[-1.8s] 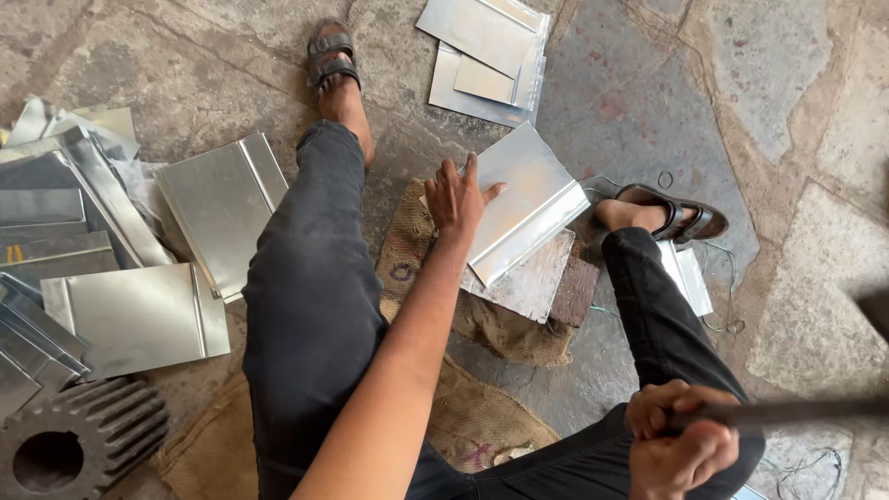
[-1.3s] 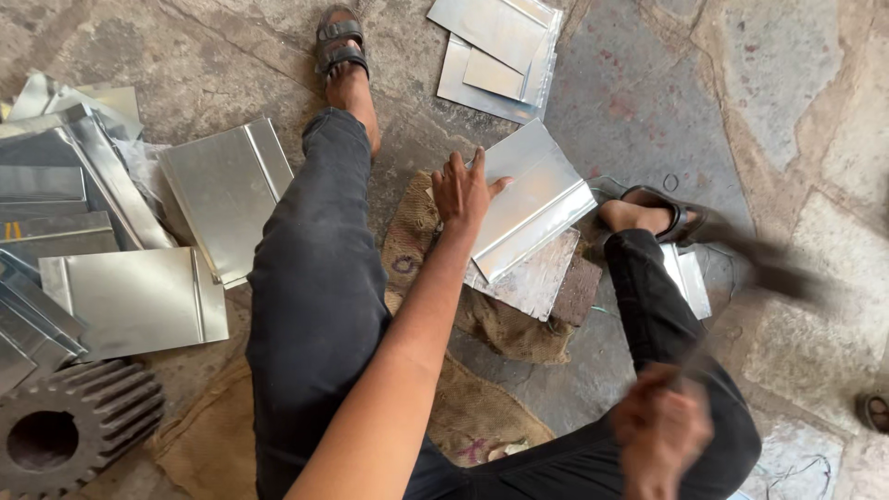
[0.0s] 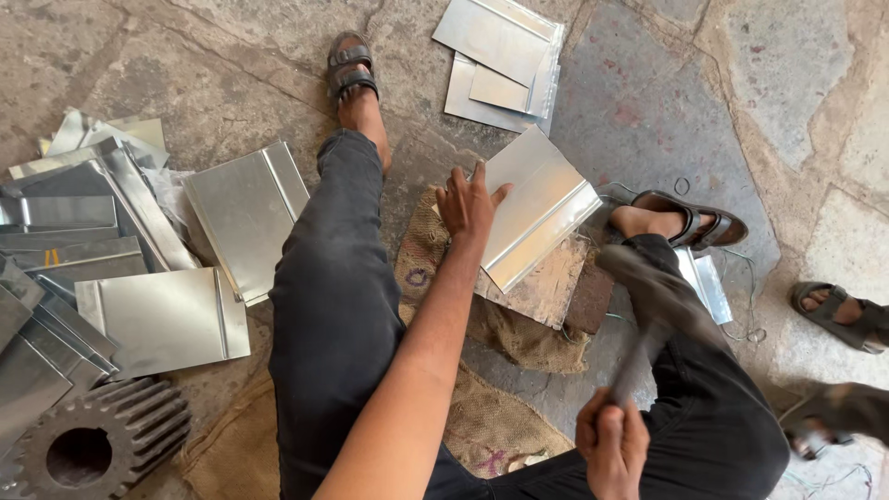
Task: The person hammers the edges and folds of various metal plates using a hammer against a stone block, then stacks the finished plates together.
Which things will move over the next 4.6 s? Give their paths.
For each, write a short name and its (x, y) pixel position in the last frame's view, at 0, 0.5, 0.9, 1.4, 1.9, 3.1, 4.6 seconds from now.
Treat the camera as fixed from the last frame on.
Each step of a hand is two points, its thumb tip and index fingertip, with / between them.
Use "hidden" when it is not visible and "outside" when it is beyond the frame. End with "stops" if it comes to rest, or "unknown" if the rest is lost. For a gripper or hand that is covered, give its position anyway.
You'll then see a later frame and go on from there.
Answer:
ball-peen hammer: (640, 354) (573, 330) (564, 337) (585, 350) (623, 377) (604, 351) (518, 313)
silver metal plate with folded seam: (531, 207) (528, 205) (518, 221) (631, 200) (519, 299) (521, 237) (523, 199)
left hand: (510, 191)/(477, 165) (504, 189)/(473, 164) (491, 202)/(463, 194) (577, 202)/(569, 205) (492, 235)/(503, 222) (497, 249)/(467, 197) (486, 217)/(449, 204)
right hand: (611, 407)/(589, 418) (567, 382)/(554, 396) (570, 377)/(552, 396) (596, 374)/(563, 387) (636, 407)/(588, 404) (593, 373)/(583, 358) (527, 344)/(528, 332)

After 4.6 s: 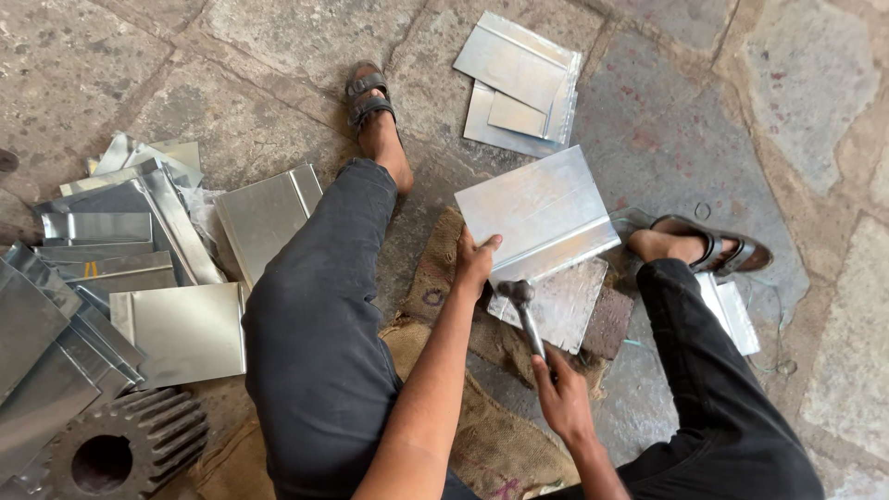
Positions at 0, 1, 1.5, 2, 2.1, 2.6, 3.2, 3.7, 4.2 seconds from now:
ball-peen hammer: (531, 329) (556, 325) (611, 327) (584, 333) (578, 344) (581, 337) (631, 343) (610, 330) (597, 330)
silver metal plate with folded seam: (536, 218) (529, 232) (570, 231) (527, 238) (526, 244) (520, 249) (517, 249) (507, 246) (503, 243)
left hand: (499, 235)/(464, 224) (487, 241)/(476, 218) (522, 234)/(508, 206) (485, 252)/(474, 229) (485, 250)/(476, 226) (478, 248)/(470, 221) (471, 251)/(465, 227) (466, 245)/(461, 219) (460, 241)/(443, 226)
right hand: (540, 360)/(541, 349) (563, 367)/(569, 343) (606, 364)/(623, 334) (581, 382)/(588, 356) (574, 375)/(582, 349) (587, 372)/(593, 349) (617, 370)/(632, 352) (615, 362)/(623, 344) (593, 366)/(605, 349)

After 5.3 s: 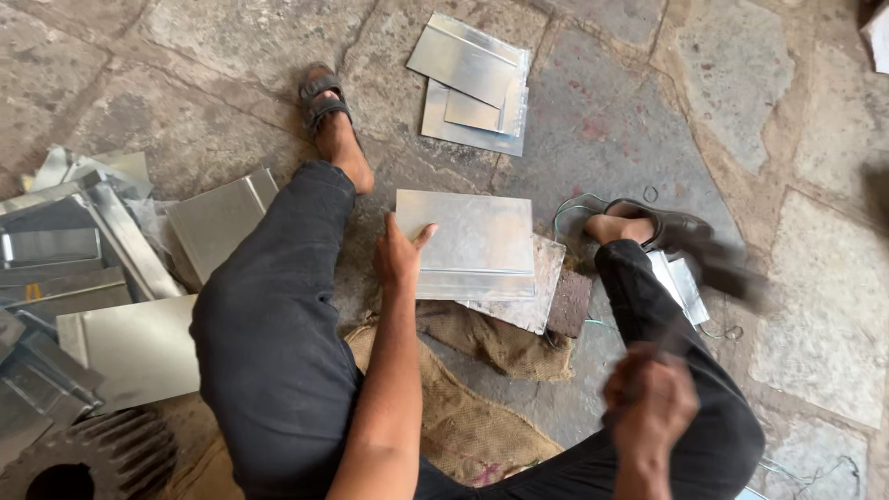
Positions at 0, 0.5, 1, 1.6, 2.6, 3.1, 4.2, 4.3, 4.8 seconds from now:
ball-peen hammer: (681, 326) (592, 313) (591, 313) (613, 308) (579, 311) (706, 372) (687, 327) (617, 317) (620, 312)
right hand: (661, 365)/(634, 361) (586, 352)/(571, 374) (590, 341)/(577, 364) (609, 356)/(591, 374) (575, 350)/(559, 373) (647, 385)/(617, 381) (652, 364)/(617, 366) (591, 354)/(571, 361) (594, 340)/(583, 352)

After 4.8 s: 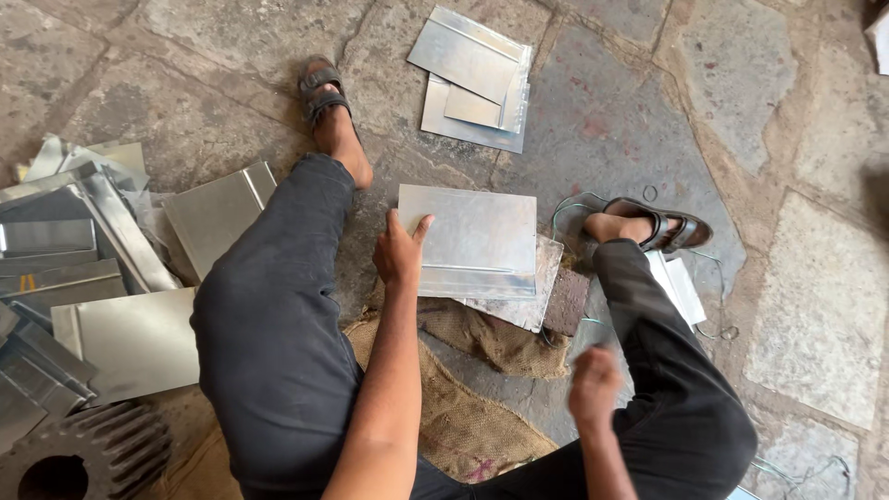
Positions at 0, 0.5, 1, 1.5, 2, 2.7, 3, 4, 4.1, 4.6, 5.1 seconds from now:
ball-peen hammer: (618, 317) (560, 311) (563, 320) (546, 318) (541, 318) (548, 321) (530, 324) (681, 341) (673, 363) (673, 356) (720, 336)
silver metal plate with folded seam: (467, 242) (462, 246) (477, 244) (509, 238) (512, 248) (500, 250) (474, 219) (476, 218) (477, 219) (481, 218) (482, 212)
left hand: (434, 220)/(398, 218) (430, 220)/(395, 218) (420, 220)/(419, 226) (447, 239)/(431, 235) (483, 226)/(459, 199) (470, 222)/(446, 223) (464, 222)/(417, 213) (468, 220)/(418, 208) (469, 219)/(417, 206) (469, 217)/(424, 211) (469, 214)/(424, 206)
right hand: (592, 343)/(580, 355) (574, 340)/(563, 357) (568, 351)/(557, 378) (549, 347)/(543, 373) (540, 347)/(546, 355) (549, 349)/(538, 364) (533, 354)/(527, 367) (636, 376)/(609, 376) (616, 375)/(587, 377) (631, 390)/(608, 375) (674, 374)/(640, 360)

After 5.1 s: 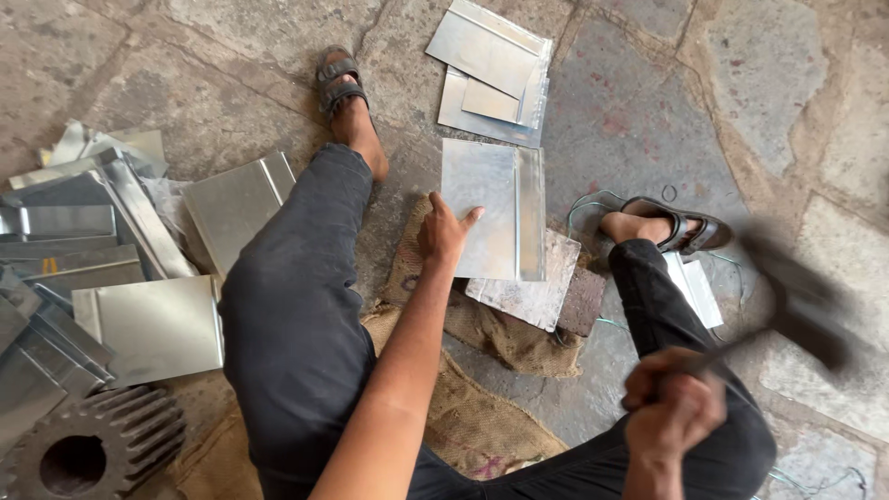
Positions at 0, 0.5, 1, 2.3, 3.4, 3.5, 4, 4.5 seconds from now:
ball-peen hammer: (736, 344) (619, 305) (568, 313) (634, 316) (573, 339) (584, 339) (756, 461) (680, 349)
silver metal plate with folded seam: (493, 210) (490, 207) (494, 225) (493, 216) (492, 207) (495, 204) (498, 228) (502, 230)
left hand: (480, 212)/(435, 203) (479, 212)/(431, 199) (482, 212)/(434, 196) (481, 215)/(438, 209) (464, 194)/(445, 186) (464, 198)/(447, 190) (488, 227)/(437, 201) (488, 231)/(440, 208)
right hand: (687, 382)/(651, 365) (615, 355)/(590, 373) (568, 345)/(559, 362) (607, 353)/(582, 359) (579, 367)/(562, 388) (584, 367)/(566, 386) (674, 437)/(664, 401) (631, 376)/(608, 374)

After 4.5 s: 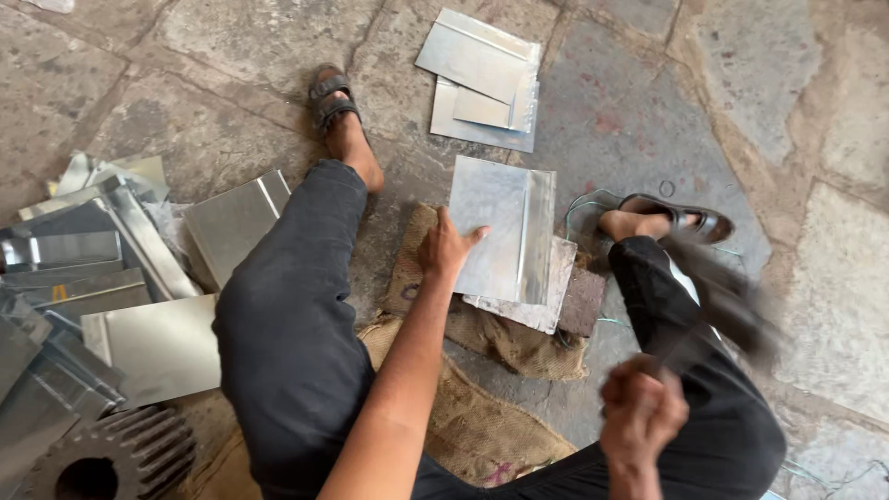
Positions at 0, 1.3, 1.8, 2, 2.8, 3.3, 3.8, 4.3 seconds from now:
ball-peen hammer: (683, 340) (581, 315) (548, 323) (564, 321) (548, 333) (583, 345) (675, 361) (667, 380)
silver metal plate with folded seam: (501, 229) (497, 219) (496, 220) (495, 224) (492, 223) (545, 160) (533, 273) (536, 280)
left hand: (487, 231)/(439, 211) (484, 225)/(439, 210) (482, 222)/(439, 211) (483, 224)/(436, 205) (477, 218)/(432, 204) (506, 191)/(512, 177) (517, 323)/(530, 314) (503, 353)/(487, 342)
right hand: (635, 371)/(613, 369) (567, 341)/(565, 355) (556, 354)/(556, 357) (566, 353)/(564, 360) (554, 369)/(556, 368) (599, 366)/(565, 372) (688, 398)/(643, 384) (683, 420)/(640, 408)

